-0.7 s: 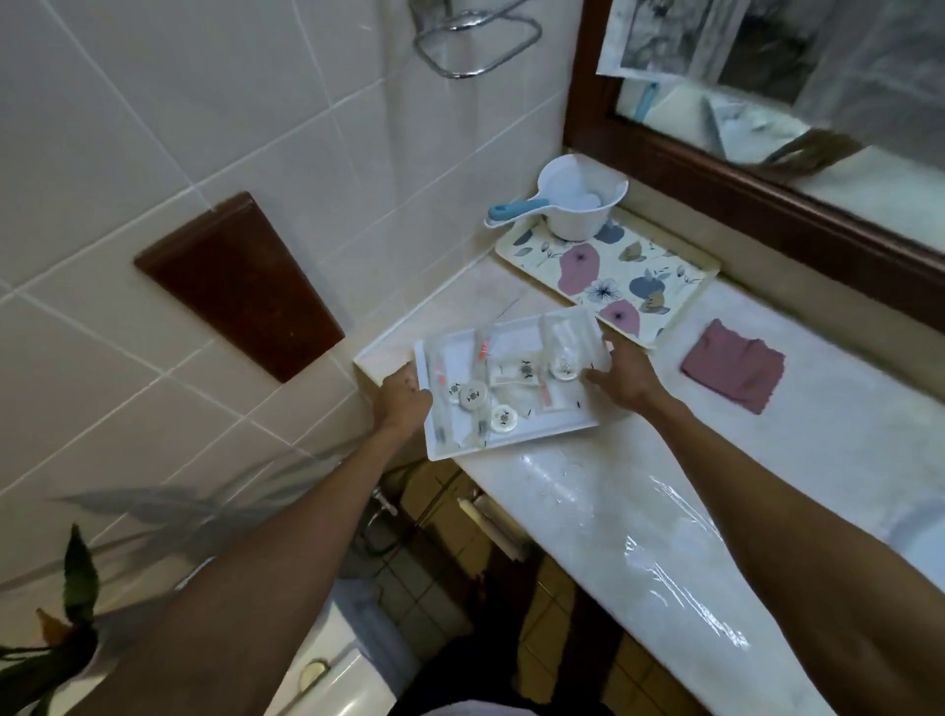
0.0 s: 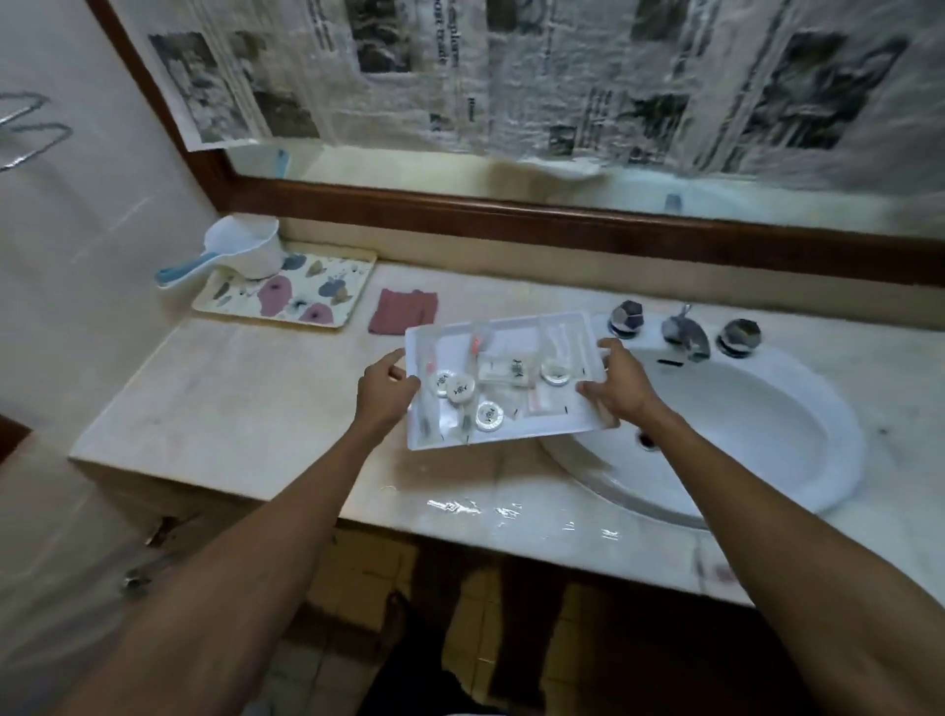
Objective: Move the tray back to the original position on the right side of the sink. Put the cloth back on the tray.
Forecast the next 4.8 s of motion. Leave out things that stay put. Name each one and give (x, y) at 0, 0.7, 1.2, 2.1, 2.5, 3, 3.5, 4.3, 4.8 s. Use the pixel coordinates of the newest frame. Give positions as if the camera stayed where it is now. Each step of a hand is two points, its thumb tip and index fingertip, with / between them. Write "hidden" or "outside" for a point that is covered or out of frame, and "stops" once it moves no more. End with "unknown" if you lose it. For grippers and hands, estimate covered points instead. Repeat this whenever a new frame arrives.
white tray of toiletries: (506, 379) (803, 402) (899, 369) (917, 356) (922, 357) (932, 358) (932, 358) hidden hidden
left hand: (413, 380)/(410, 351) (724, 364)/(724, 341) (828, 323)/(806, 318) (869, 324)/(833, 322) (886, 323)/(843, 324) (868, 314)/(862, 306) (678, 298)/(677, 289) (404, 307)/(395, 316) (390, 305)/(385, 304)
right hand: (576, 386)/(598, 347) (895, 447)/(942, 419) outside outside outside outside (723, 288)/(722, 282) (487, 305)/(489, 303) (459, 302)/(462, 294)

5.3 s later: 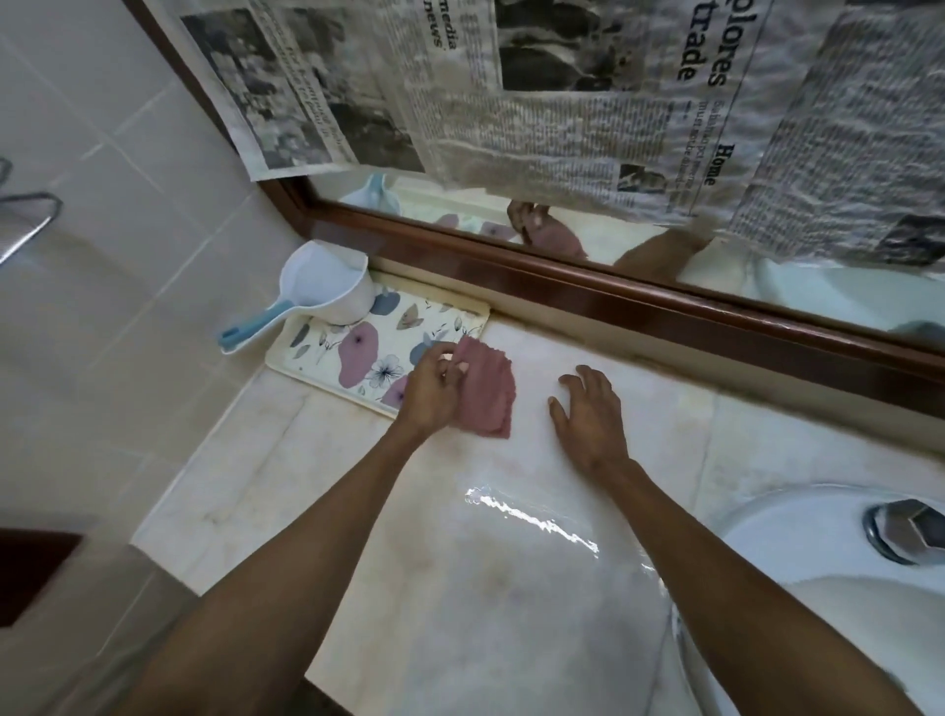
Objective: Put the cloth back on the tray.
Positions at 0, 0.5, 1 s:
dark pink cloth: (480, 388) (447, 380) (447, 383)
left hand: (459, 363)/(460, 355) (403, 349)/(408, 322) (403, 358)/(402, 324)
right hand: (557, 398)/(564, 381) (490, 386)/(514, 365) (485, 392)/(513, 365)

